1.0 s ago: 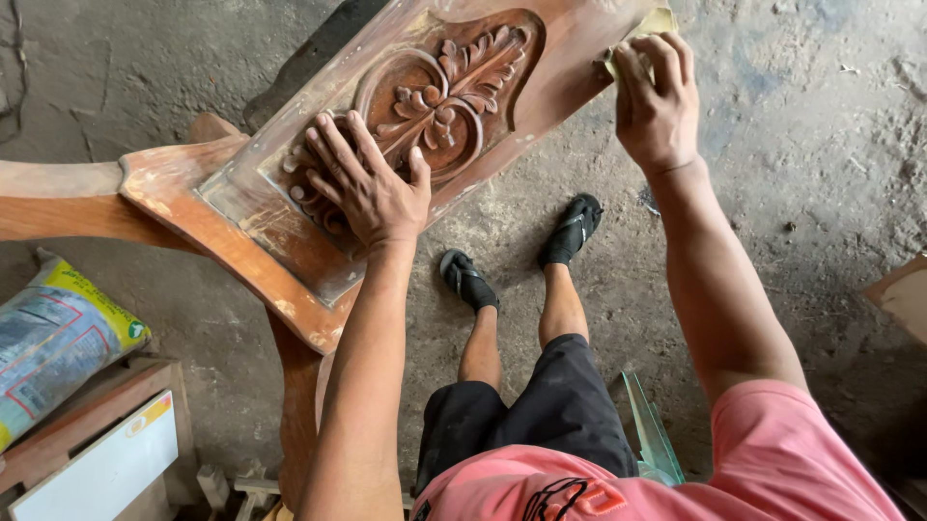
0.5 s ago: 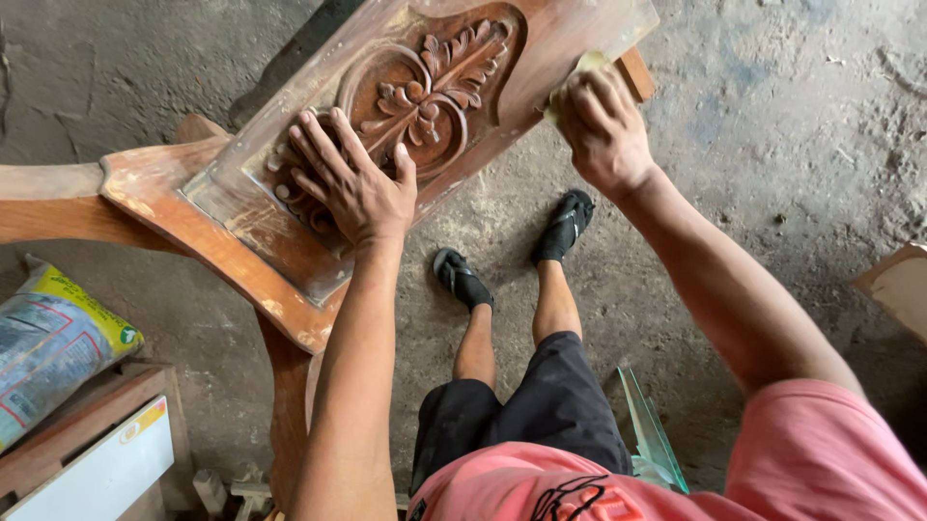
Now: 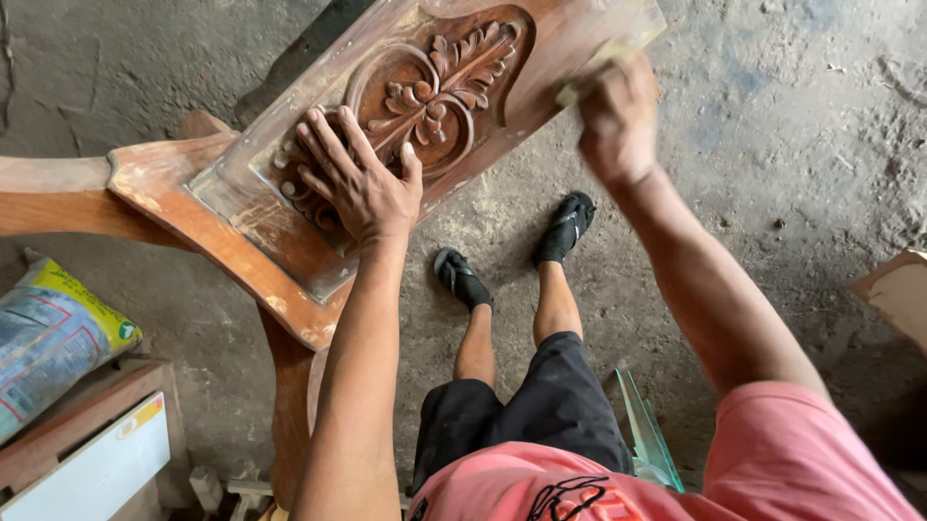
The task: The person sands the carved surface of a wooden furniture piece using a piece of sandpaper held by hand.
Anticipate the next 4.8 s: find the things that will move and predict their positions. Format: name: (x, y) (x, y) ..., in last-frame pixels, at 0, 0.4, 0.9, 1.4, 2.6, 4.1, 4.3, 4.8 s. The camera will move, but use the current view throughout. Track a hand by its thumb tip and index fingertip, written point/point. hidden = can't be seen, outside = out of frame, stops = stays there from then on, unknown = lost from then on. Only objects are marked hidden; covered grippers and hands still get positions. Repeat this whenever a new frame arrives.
folded yellowish sandpaper: (597, 72) (611, 46) (572, 94) (635, 38) (550, 104) (564, 9) (588, 78) (552, 22)
right hand: (608, 62)/(593, 57) (570, 97)/(568, 93) (568, 97)/(565, 98) (610, 72)/(607, 61) (562, 98)/(551, 81) (573, 33)/outside (582, 91)/(573, 57) (548, 32)/outside

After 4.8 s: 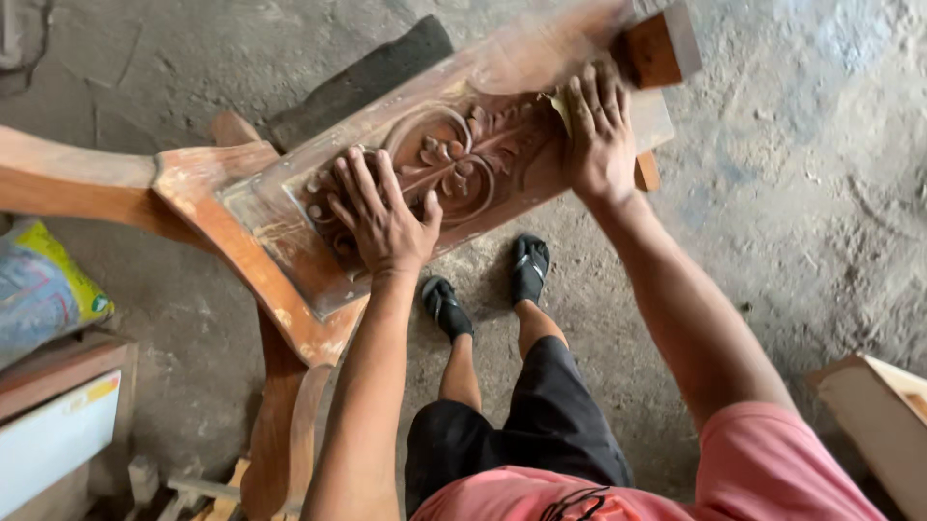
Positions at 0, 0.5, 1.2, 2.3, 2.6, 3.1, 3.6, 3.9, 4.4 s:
folded yellowish sandpaper: (577, 95) (465, 160) (578, 254) (407, 113) (435, 102) (434, 111) (467, 98) (527, 63) (502, 63)
left hand: (431, 182)/(377, 140) (428, 192)/(373, 146) (590, 278)/(564, 264) (425, 111)/(440, 81) (443, 113)/(461, 82) (460, 123)/(485, 98) (489, 106)/(496, 75) (540, 81)/(564, 39) (525, 77)/(542, 44)
right hand: (572, 103)/(563, 68) (484, 180)/(471, 145) (581, 243)/(583, 231) (545, 145)/(563, 113) (545, 148)/(562, 116) (545, 144)/(562, 113) (543, 151)/(561, 119) stops

